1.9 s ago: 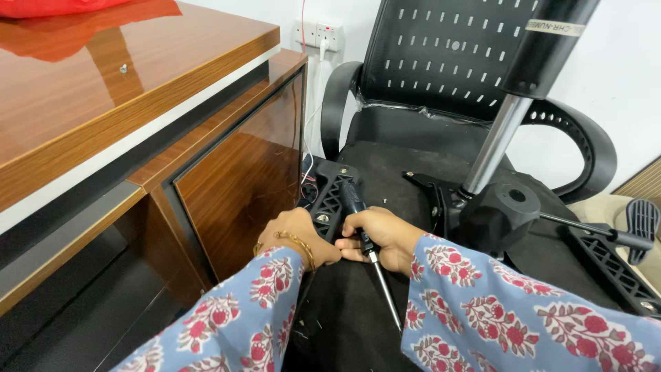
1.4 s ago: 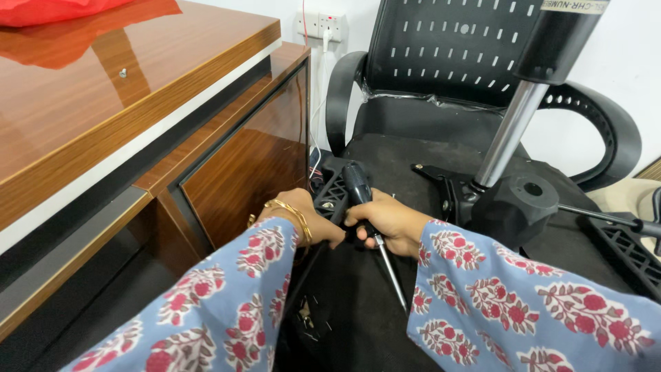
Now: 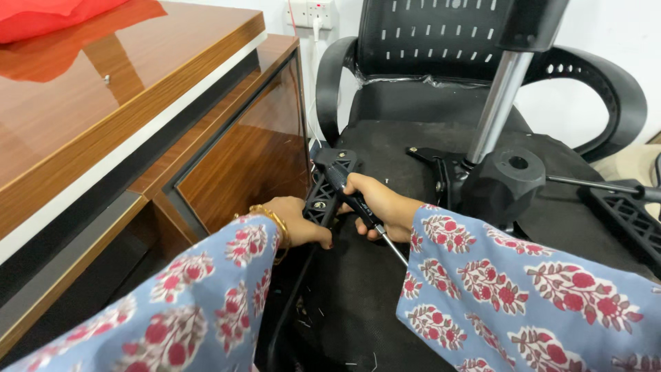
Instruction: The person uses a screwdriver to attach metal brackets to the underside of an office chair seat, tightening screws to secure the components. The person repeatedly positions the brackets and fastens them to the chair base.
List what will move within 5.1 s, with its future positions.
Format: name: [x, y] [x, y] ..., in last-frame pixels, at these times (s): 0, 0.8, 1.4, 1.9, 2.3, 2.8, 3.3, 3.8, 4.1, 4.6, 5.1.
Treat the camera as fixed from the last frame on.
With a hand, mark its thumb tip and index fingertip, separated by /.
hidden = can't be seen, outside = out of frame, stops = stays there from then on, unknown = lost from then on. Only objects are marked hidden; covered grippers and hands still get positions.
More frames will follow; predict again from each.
black-handled screwdriver: [374, 223] [378, 232] [370, 137] [343, 134] [321, 136] [319, 140] [316, 136] [311, 145] [312, 138] [312, 142] [346, 132]
black lattice armrest bracket: [317, 212] [325, 211] [319, 217] [315, 221] [318, 225] [312, 231] [312, 231] [312, 231] [312, 231] [312, 231] [316, 225]
silver screw with washer: [319, 205] [319, 205] [319, 205] [319, 205] [318, 218] [314, 220] [310, 223] [317, 225] [307, 218] [317, 221] [319, 207]
left hand: [329, 248]/[304, 231] [332, 252]/[321, 214] [338, 246]/[306, 205] [343, 247]/[308, 210] [340, 258]/[312, 239] [337, 208]/[309, 172] [323, 149]/[312, 132] [330, 158]/[317, 157] [324, 154]/[317, 160] [322, 159]/[311, 155] [349, 260]/[301, 229]
right hand: [346, 186]/[340, 207] [355, 196]/[361, 201] [373, 95]/[391, 99] [334, 101]/[359, 91] [301, 112]/[330, 88] [296, 126]/[319, 84] [299, 103]/[307, 73] [286, 126]/[306, 91] [289, 112]/[310, 86] [290, 114]/[306, 92] [325, 92]/[351, 74]

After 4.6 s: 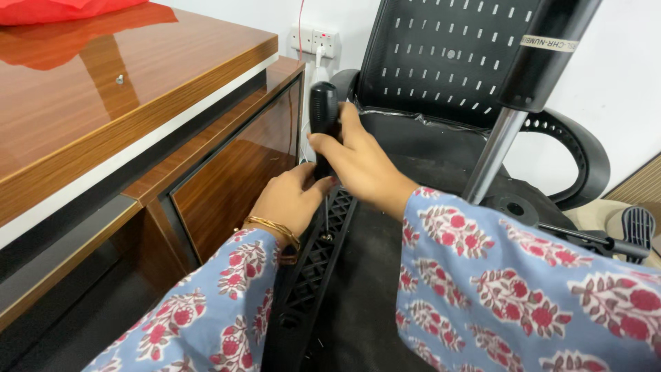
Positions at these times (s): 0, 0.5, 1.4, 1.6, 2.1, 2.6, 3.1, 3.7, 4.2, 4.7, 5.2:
black-handled screwdriver: [324, 163] [357, 157] [398, 245] [392, 249] [385, 249] [385, 250] [384, 255] [377, 245] [379, 246] [366, 248] [371, 251]
black lattice armrest bracket: [321, 249] [320, 243] [320, 234] [323, 235] [320, 236] [324, 234] [324, 236] [326, 230] [324, 224] [313, 241] [323, 248]
silver screw with washer: [326, 239] [330, 225] stops
left hand: [331, 180]/[318, 175] [345, 280]/[297, 246] [320, 234]/[304, 228] [325, 233]/[308, 225] [337, 257]/[297, 224] [341, 252]/[302, 219] [346, 265]/[296, 226] [346, 266]/[306, 228] [339, 255]/[301, 225] [283, 293]/[268, 287] [308, 331]/[271, 312]
right hand: [311, 136]/[323, 117] [343, 120]/[366, 106] [361, 205]/[371, 213] [357, 211]/[366, 216] [361, 198]/[367, 214] [364, 198]/[367, 213] [363, 200]/[363, 214] [364, 197]/[364, 209] [371, 187]/[362, 198] [363, 180]/[360, 197] [366, 183]/[364, 199]

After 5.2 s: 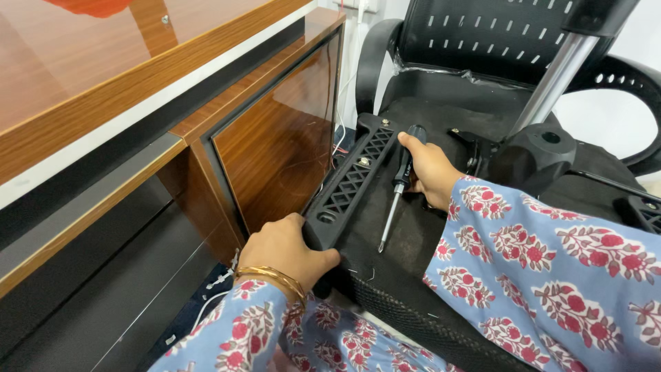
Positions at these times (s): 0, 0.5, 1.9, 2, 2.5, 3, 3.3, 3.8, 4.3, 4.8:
black-handled screwdriver: [401, 183] [399, 185] [401, 203] stops
black lattice armrest bracket: [354, 178] [353, 173] [354, 161] [355, 161] [356, 155] [350, 166] stops
silver screw with washer: [364, 161] [364, 161] [357, 167] [357, 167] [357, 168] [358, 160] [350, 156] stops
left hand: [335, 257]/[303, 241] [334, 250]/[300, 238] [374, 191]/[342, 177] stops
right hand: [403, 136]/[400, 154] [401, 138]/[401, 155] [364, 172]/[362, 157] [365, 175]/[364, 161] [367, 175]/[364, 158] [366, 160]/[371, 158] [355, 156]/[367, 157] [360, 159]/[360, 156] [358, 159]/[366, 158] [356, 160]/[371, 163]

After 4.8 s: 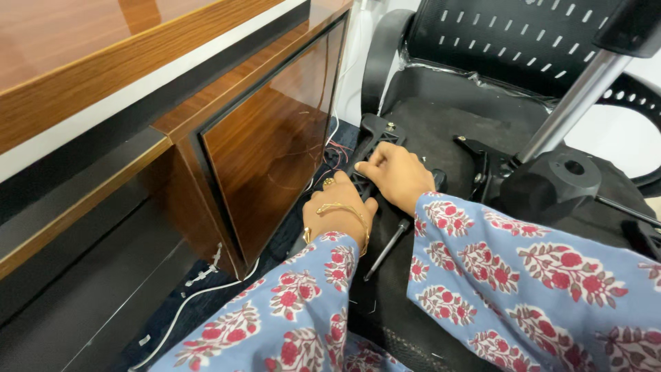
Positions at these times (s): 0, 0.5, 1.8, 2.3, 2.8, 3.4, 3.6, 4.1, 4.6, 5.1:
black-handled screwdriver: [407, 220] [407, 220] [407, 220] [430, 221] [555, 284] [603, 252] [606, 237] outside outside [637, 144]
silver screw with washer: [357, 166] [358, 164] [359, 167] [365, 178] stops
small silver screw: hidden hidden hidden hidden hidden hidden hidden hidden [572, 180] [557, 172]
left hand: [375, 205]/[340, 187] [375, 204]/[341, 187] [374, 204]/[339, 188] [373, 206]/[337, 189] [409, 213]/[398, 191] [427, 235]/[433, 215] [432, 229]/[439, 215] [472, 205]/[472, 190] [487, 181]/[489, 176] [441, 201]/[443, 198]
right hand: [359, 168]/[374, 171] [362, 166]/[375, 170] [360, 168]/[384, 170] [404, 213]/[421, 176] [506, 200]/[490, 181] [587, 151]/[575, 150] [606, 131]/[606, 130] outside outside [660, 124]/outside

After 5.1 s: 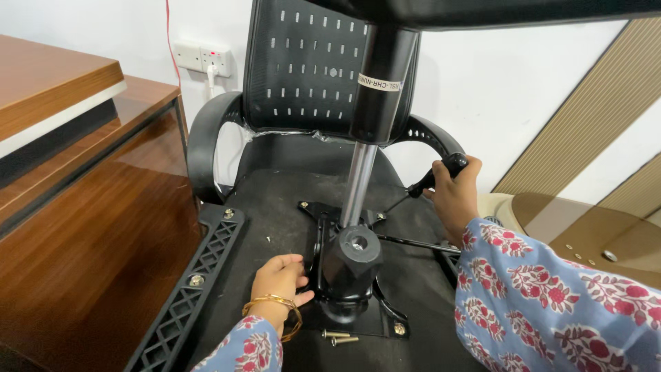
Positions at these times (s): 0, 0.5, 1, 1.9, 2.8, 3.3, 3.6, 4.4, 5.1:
black-handled screwdriver: [419, 187] [411, 178] [406, 173] [411, 177] [400, 181] [413, 192] [418, 200] [417, 195] [416, 192]
right hand: [436, 163]/[453, 159] [423, 165]/[441, 142] [408, 148]/[431, 150] [413, 160]/[419, 140] [400, 165]/[422, 169] [422, 190]/[433, 178] [431, 198]/[447, 183] [428, 181]/[450, 186] [421, 171]/[440, 187]

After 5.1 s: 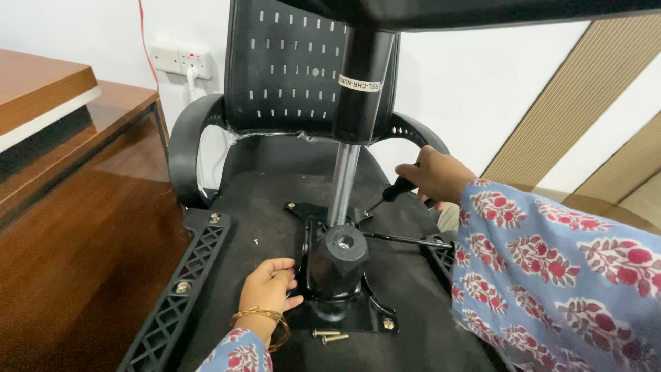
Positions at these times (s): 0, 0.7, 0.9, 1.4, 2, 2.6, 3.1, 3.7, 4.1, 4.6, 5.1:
black-handled screwdriver: [396, 190] [385, 187] [358, 189] [305, 184] [293, 175] [295, 170] [297, 168] [299, 169] [291, 173] stops
left hand: [289, 272]/[293, 264] [289, 272]/[293, 265] [285, 264]/[291, 259] [278, 207]/[280, 212] [271, 226]/[275, 225] [269, 227]/[272, 227] [270, 228]/[275, 228] [271, 230]/[275, 228] [271, 230]/[275, 229] [274, 231]/[277, 229] [276, 233]/[275, 229]
right hand: [400, 169]/[419, 183] [401, 140]/[412, 149] [377, 141]/[388, 149] [303, 174]/[308, 148] [296, 166]/[298, 146] [296, 154]/[297, 135] [296, 144]/[293, 136] [301, 154]/[296, 135] [276, 158]/[300, 137] [279, 158]/[297, 135] [284, 154]/[307, 139]

